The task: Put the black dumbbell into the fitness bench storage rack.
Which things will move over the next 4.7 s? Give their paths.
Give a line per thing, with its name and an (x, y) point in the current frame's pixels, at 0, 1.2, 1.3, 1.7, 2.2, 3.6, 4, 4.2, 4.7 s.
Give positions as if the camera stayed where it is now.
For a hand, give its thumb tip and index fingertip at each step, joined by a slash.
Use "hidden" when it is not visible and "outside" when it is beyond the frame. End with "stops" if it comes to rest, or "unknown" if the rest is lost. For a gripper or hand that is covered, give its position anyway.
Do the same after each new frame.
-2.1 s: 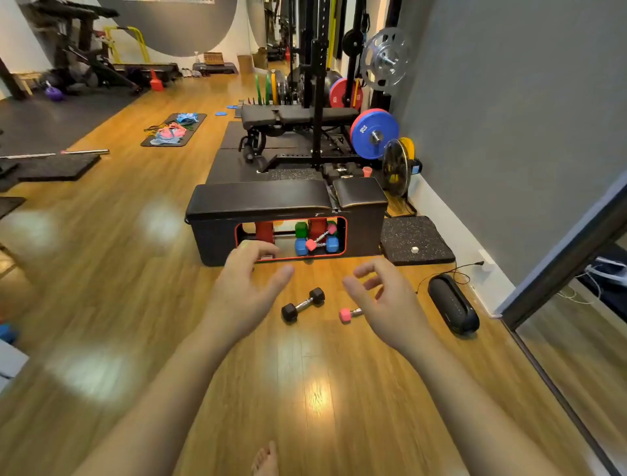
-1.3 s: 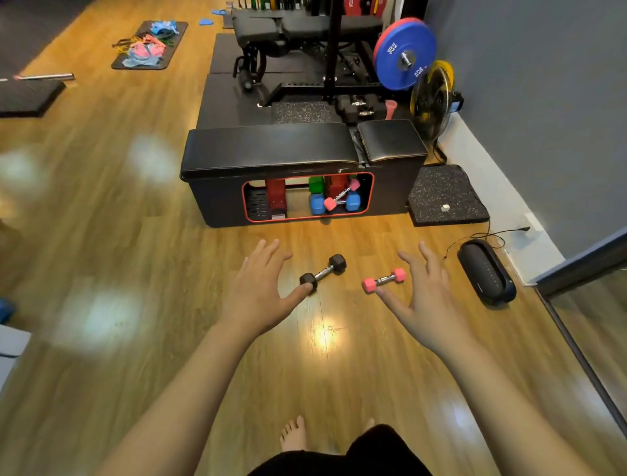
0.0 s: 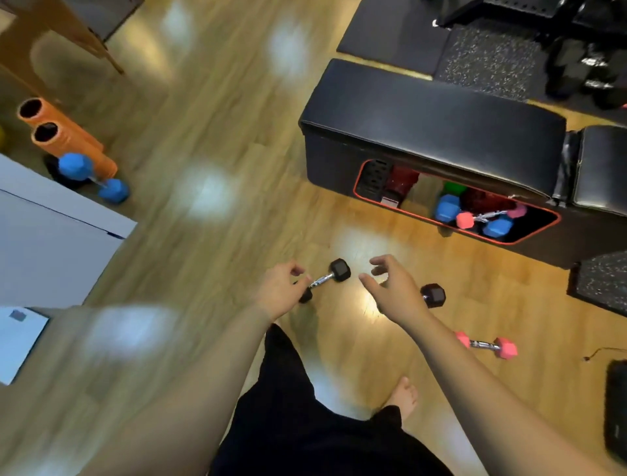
small black hex dumbbell: (321, 280) (321, 279) (321, 281) (324, 270) (351, 241) (368, 227) (369, 230) (369, 230) (374, 226)
left hand: (309, 273)/(304, 272) (315, 283)/(322, 286) (319, 283)/(325, 285) (290, 251)/(291, 259) (343, 235)/(348, 240) (354, 219)/(350, 223) (360, 224)/(348, 210) (359, 224)/(347, 211) (364, 220)/(354, 207)
right hand: (361, 273)/(369, 263) (326, 271)/(325, 276) (324, 271)/(325, 275) (332, 262)/(329, 267) (359, 239)/(354, 242) (381, 236)/(396, 239) (378, 236)/(398, 234) stops

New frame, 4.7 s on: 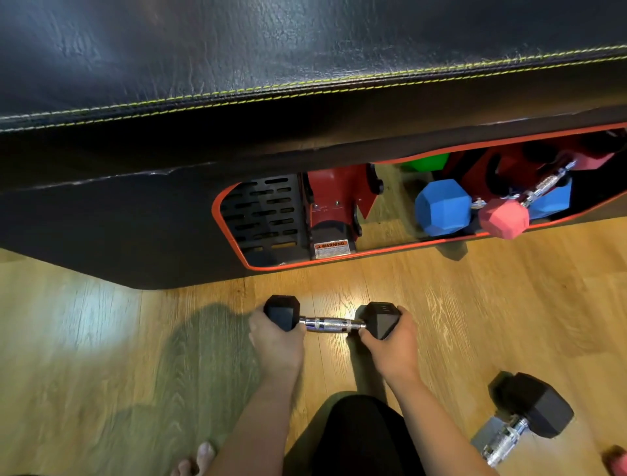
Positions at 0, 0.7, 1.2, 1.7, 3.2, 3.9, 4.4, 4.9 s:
small black hex dumbbell: (331, 324) (338, 224) stops
large black hex dumbbell: (506, 440) hidden hidden hidden (484, 431) (355, 367) (355, 361) (361, 222)
left hand: (304, 325)/(267, 305) (307, 230)/(268, 211) (316, 239)/(273, 205) (312, 242)/(270, 201) outside/(468, 457) (327, 425)/(305, 360) (333, 401)/(296, 356) (327, 268)/(274, 213)
right hand: (357, 332)/(388, 309) (361, 223)/(401, 199) (354, 230)/(401, 193) (355, 231)/(399, 188) (516, 418)/(537, 375) (386, 384)/(418, 341) (389, 380)/(418, 338) (412, 251)/(475, 204)

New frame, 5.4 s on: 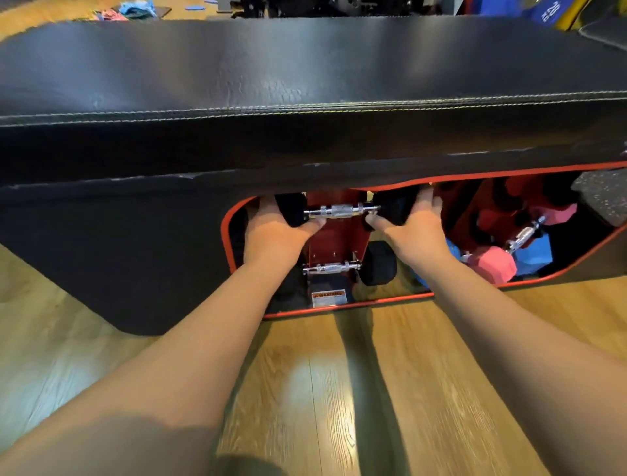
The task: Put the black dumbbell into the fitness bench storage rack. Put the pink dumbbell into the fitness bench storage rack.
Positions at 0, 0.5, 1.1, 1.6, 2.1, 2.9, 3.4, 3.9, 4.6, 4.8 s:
large black hex dumbbell: (341, 211) (340, 213) (360, 216) stops
pink hex dumbbell: outside outside outside outside outside outside outside (526, 411) (566, 217) (556, 197)
left hand: (322, 217)/(283, 205) (321, 226)/(286, 243) (323, 232)/(281, 251) (491, 371)/(460, 302) outside outside outside/(459, 438) (496, 420)/(488, 373) (533, 229)/(495, 204) (534, 201)/(489, 209)
right hand: (368, 217)/(420, 187) (363, 222)/(410, 185) (372, 248)/(420, 185) (518, 364)/(570, 307) outside outside outside/(565, 462) (567, 435)/(587, 402) (626, 217)/outside (610, 188)/outside

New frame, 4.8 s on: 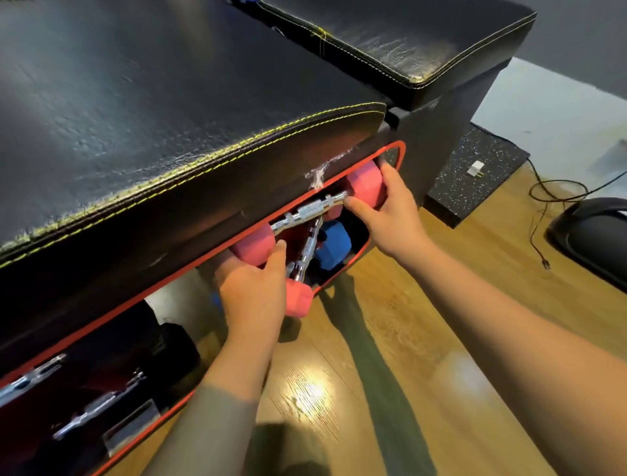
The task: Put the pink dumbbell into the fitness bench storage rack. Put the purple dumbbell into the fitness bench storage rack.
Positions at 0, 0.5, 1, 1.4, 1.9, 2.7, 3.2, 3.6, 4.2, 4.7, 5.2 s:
pink hex dumbbell: (309, 211) (295, 211) (291, 212) hidden hidden hidden hidden hidden hidden hidden hidden
left hand: (278, 239)/(245, 256) (281, 227)/(270, 263) (279, 228)/(259, 264) (276, 288)/(251, 308) unknown
right hand: (342, 194)/(373, 158) (309, 198)/(346, 174) (313, 198)/(349, 163) (313, 247)/(329, 226) unknown

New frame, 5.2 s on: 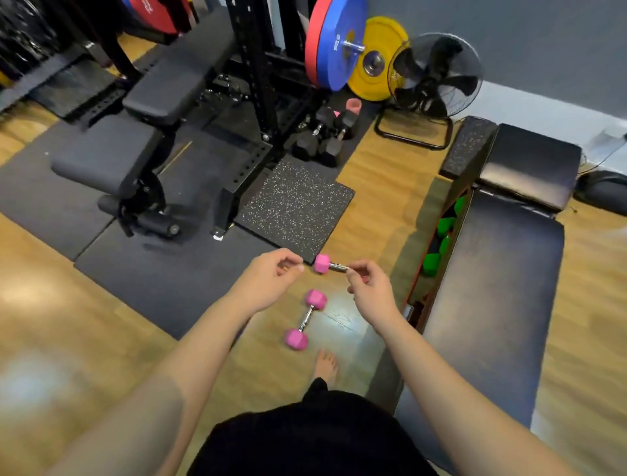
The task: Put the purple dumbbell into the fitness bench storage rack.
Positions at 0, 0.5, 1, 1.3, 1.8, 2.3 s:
left hand: (301, 271)/(302, 266) (354, 214)/(356, 213) (356, 202)/(356, 204) (351, 228)/(351, 228) (342, 264)/(344, 263) (349, 272)/(346, 269)
right hand: (348, 274)/(346, 270) (375, 243)/(375, 240) (360, 213)/(367, 213) (356, 236)/(362, 236) (344, 268)/(350, 270) (352, 275)/(355, 276)

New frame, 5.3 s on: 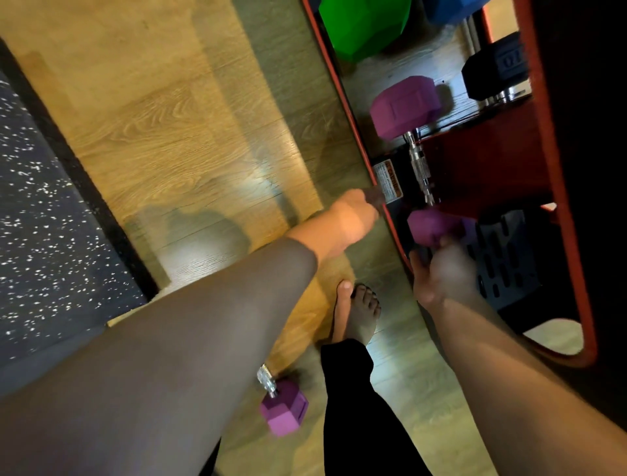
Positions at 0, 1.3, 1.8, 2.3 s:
purple hex dumbbell: (266, 381) (261, 376) (263, 364) (265, 365)
left hand: (371, 218)/(373, 206) (228, 382)/(230, 338) (241, 370)/(251, 312) (260, 356)/(253, 311)
right hand: (439, 239)/(435, 238) (275, 431)/(303, 427) (265, 399)/(303, 406) (269, 402)/(303, 400)

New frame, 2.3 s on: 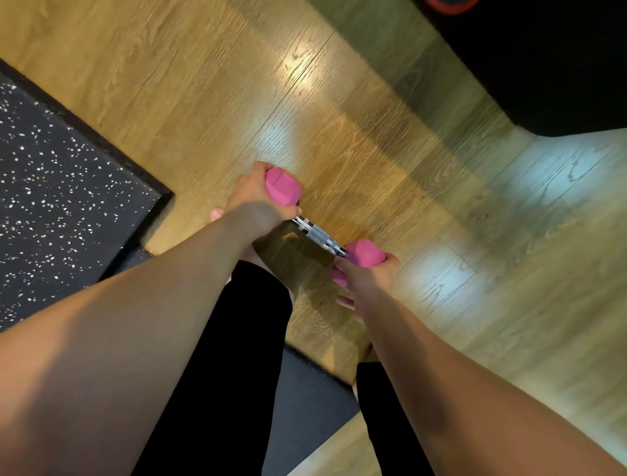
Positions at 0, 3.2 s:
purple hex dumbbell: (319, 236) outside
left hand: (303, 211)/(276, 171) outside

